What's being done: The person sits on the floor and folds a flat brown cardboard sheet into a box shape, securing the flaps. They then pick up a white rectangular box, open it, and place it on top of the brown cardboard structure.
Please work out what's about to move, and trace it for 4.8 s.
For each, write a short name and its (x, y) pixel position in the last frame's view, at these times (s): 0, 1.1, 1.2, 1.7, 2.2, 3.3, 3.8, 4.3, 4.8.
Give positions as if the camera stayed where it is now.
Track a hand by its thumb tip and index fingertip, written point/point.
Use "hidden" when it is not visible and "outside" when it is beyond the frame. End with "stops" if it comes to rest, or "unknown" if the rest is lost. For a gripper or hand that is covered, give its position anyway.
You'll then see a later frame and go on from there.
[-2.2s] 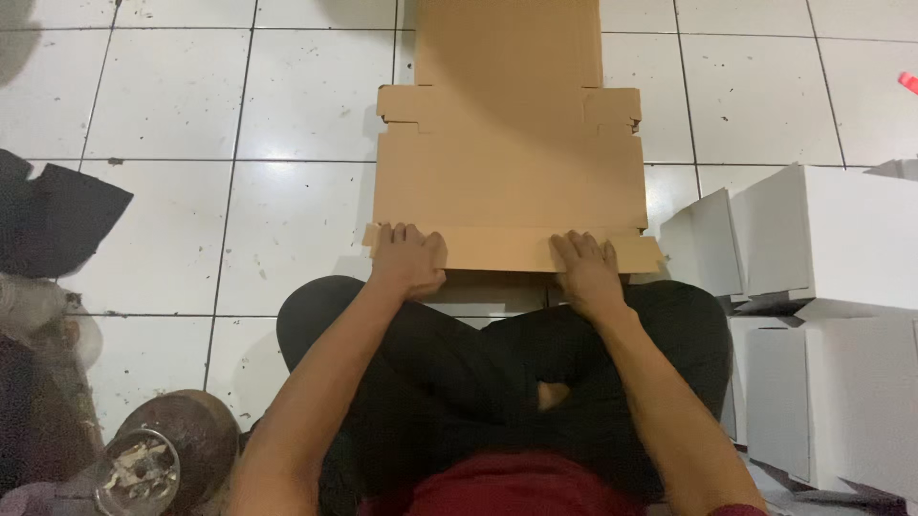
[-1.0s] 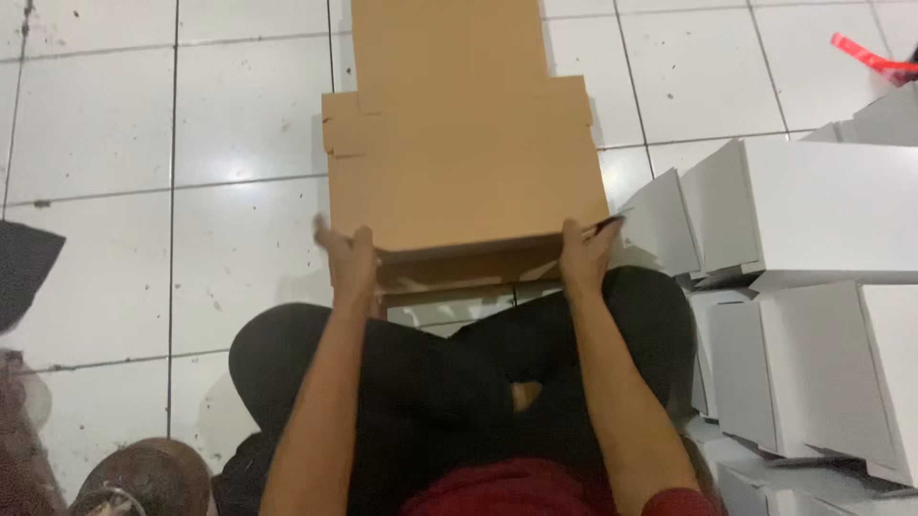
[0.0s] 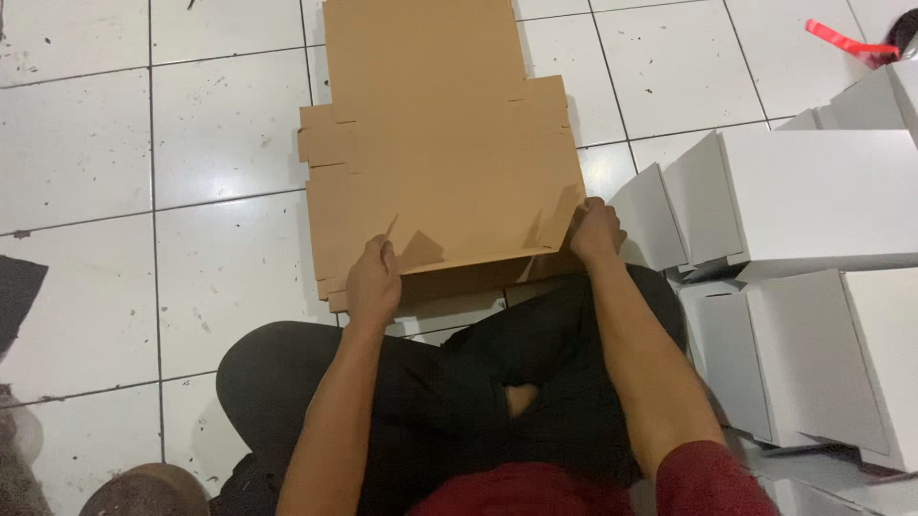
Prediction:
brown cardboard box sheet: (438, 132) (431, 145) (431, 146) (421, 143) (421, 146) (417, 148) stops
left hand: (384, 247)/(383, 242) (430, 250)/(419, 221) (470, 264)/(455, 225) (507, 271)/(536, 235) (492, 258)/(520, 233) (490, 259)/(520, 227) (493, 264)/(511, 224) (497, 261)/(503, 247) (506, 261)/(510, 249)
right hand: (577, 215)/(588, 204) (550, 238)/(551, 209) (537, 231)/(544, 200) (545, 240)/(545, 205) (541, 255)/(532, 238) (526, 246)/(524, 243) (526, 246)/(520, 241) (533, 248)/(522, 241) (530, 240)/(522, 237)

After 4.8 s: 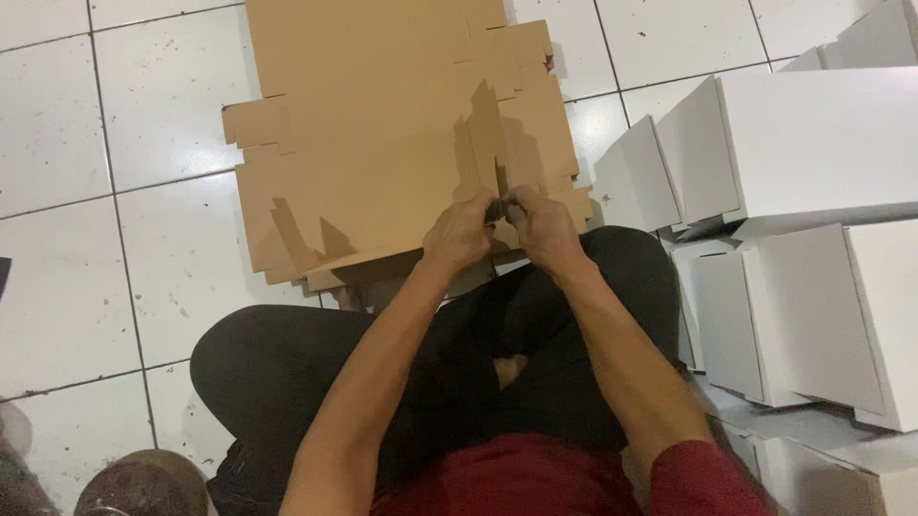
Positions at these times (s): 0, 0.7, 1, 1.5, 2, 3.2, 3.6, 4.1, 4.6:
brown cardboard box sheet: (382, 110) (381, 109) (378, 109) (374, 111) (372, 109) (370, 110) (365, 112) (376, 111) (407, 102)
left hand: (487, 228)/(491, 215) (489, 229)/(494, 211) (482, 234)/(493, 212) (486, 227)/(493, 166) (482, 219)/(484, 187) (484, 227)/(492, 158) (493, 217)/(495, 183) (418, 237)/(406, 244) (308, 218)/(269, 203)
right hand: (513, 205)/(504, 202) (502, 211)/(501, 210) (522, 208)/(520, 184) (508, 211)/(503, 197) (511, 204)/(506, 201) (494, 207)/(496, 169) (502, 198)/(509, 193) (514, 184)/(523, 194) (565, 173)/(571, 184)

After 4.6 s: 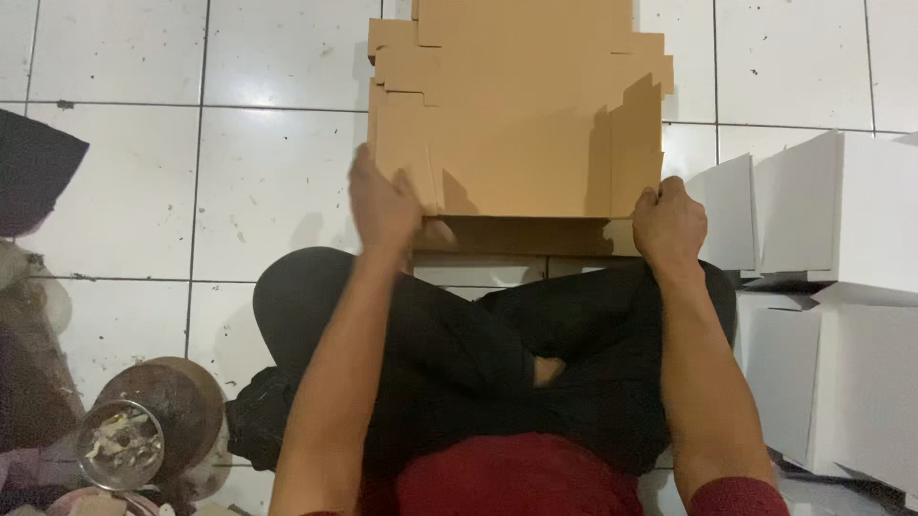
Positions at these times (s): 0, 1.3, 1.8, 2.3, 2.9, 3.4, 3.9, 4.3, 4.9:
left hand: (399, 175)/(364, 150) (410, 226)/(419, 212) (421, 203)/(426, 208) (420, 209)/(433, 199) (416, 205)/(416, 209) (428, 206)/(433, 213) (431, 217)/(429, 222) (439, 218)/(435, 220) (439, 213)/(440, 219)
right hand: (657, 193)/(659, 205) (644, 192)/(650, 206) (651, 187)/(657, 198) (654, 184)/(657, 197) (659, 185)/(659, 199) (652, 182)/(657, 193) (626, 186)/(638, 152) (455, 223)/(455, 212) (453, 206)/(453, 194)

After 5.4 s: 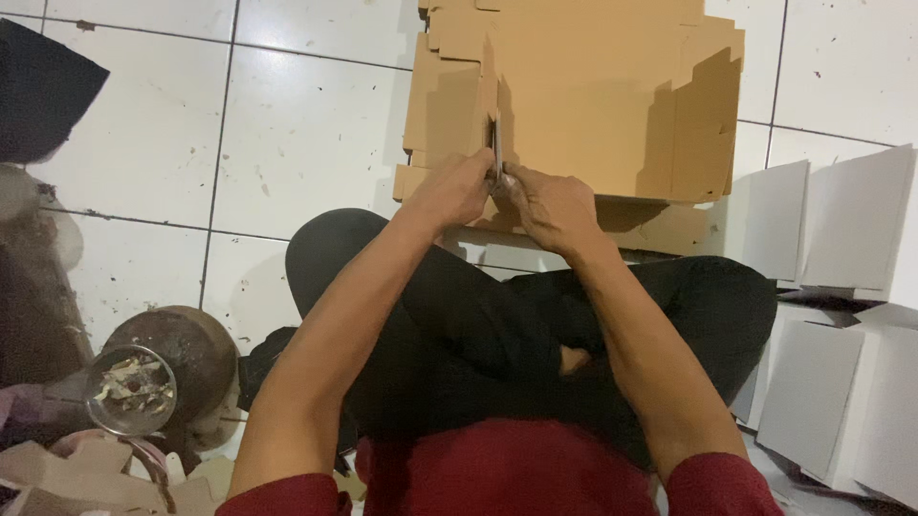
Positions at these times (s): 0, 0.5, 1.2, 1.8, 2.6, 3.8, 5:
brown cardboard box sheet: (591, 60) (593, 58) (597, 56) (605, 85) (602, 89) (600, 86) (576, 86)
left hand: (483, 174)/(487, 174) (487, 178)/(492, 157) (515, 156)/(500, 155) (475, 195)/(462, 158) (476, 196)/(478, 156) (490, 158)/(481, 95) (444, 68)/(404, 61)
right hand: (510, 181)/(505, 170) (515, 183)/(509, 175) (510, 200)/(524, 209) (718, 172)/(765, 169) (664, 267)/(658, 240) (664, 197)/(692, 163) (722, 92)/(745, 83)

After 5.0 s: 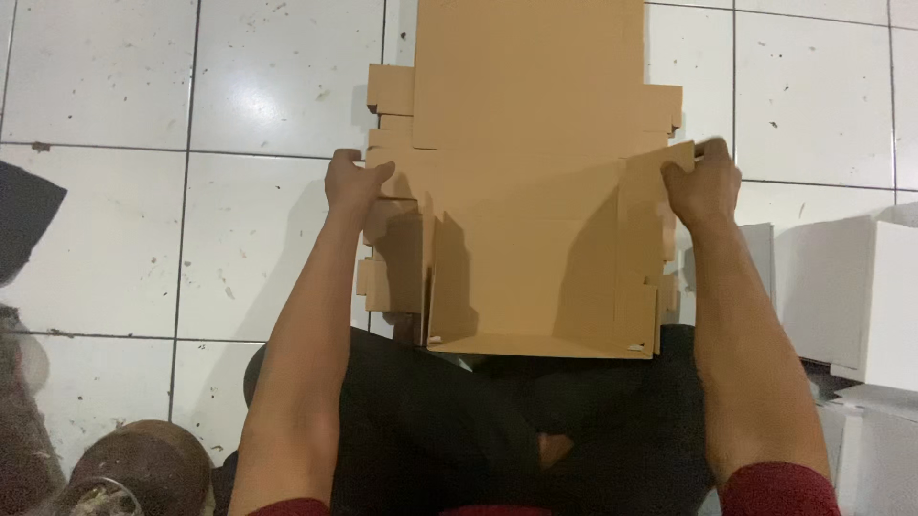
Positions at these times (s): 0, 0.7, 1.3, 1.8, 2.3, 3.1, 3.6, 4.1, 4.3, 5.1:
brown cardboard box sheet: (528, 172) (523, 182) (542, 239) (521, 221) (529, 213) (516, 192) (517, 190) (513, 187) (519, 187) (521, 194)
left hand: (395, 166)/(356, 159) (481, 189)/(463, 164) (455, 326)/(438, 301) (637, 247)/(594, 219) (634, 233)/(634, 231) (608, 228)/(617, 204) (604, 233)/(613, 206) (606, 229)/(614, 202) (605, 226)/(613, 202) (604, 239)/(617, 205)
right hand: (672, 169)/(694, 158) (619, 174)/(622, 158) (640, 293)/(644, 272) (654, 292)/(642, 281) (656, 226)/(663, 216) (653, 227)/(641, 215) (663, 231)/(651, 222) (656, 228)/(643, 219) (662, 228)/(652, 217) (666, 231)/(659, 220)

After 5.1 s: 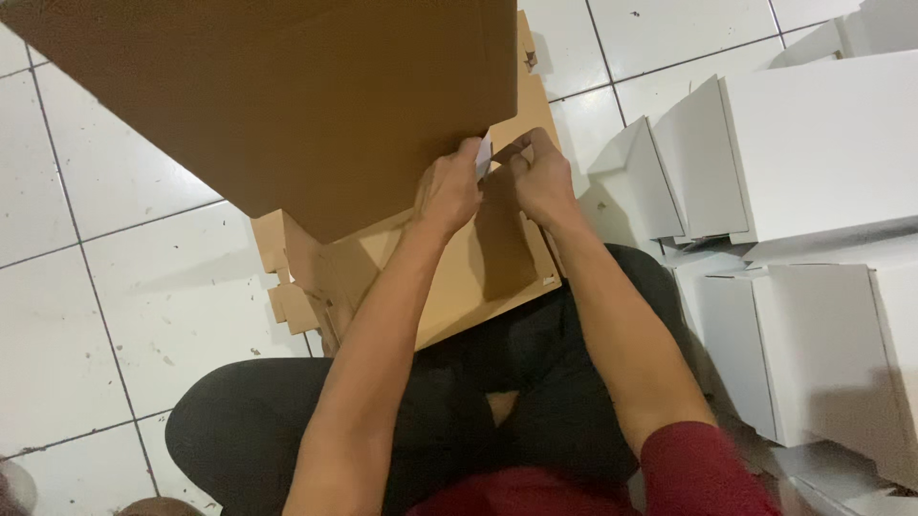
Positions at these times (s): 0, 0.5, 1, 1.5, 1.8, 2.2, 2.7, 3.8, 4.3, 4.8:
brown cardboard box sheet: (370, 175) (374, 181) (379, 186) (380, 187) (378, 183) (378, 180) (383, 182) (386, 185) (410, 173) (390, 170)
left hand: (472, 189)/(474, 152) (474, 190)/(483, 161) (489, 171)/(485, 158) (485, 201)/(491, 162) (495, 203)/(492, 168) (491, 204)/(495, 151) (492, 195)/(492, 160) (435, 289)/(431, 246) (323, 251)/(305, 232) (321, 254)/(307, 225)
right hand: (515, 161)/(510, 153) (511, 165)/(501, 153) (505, 144)/(504, 155) (502, 146)/(511, 159) (505, 151)/(513, 158) (511, 151)/(515, 156) (512, 149)/(521, 153) (500, 190)/(484, 167) (515, 200)/(504, 175) (503, 167)/(506, 150)

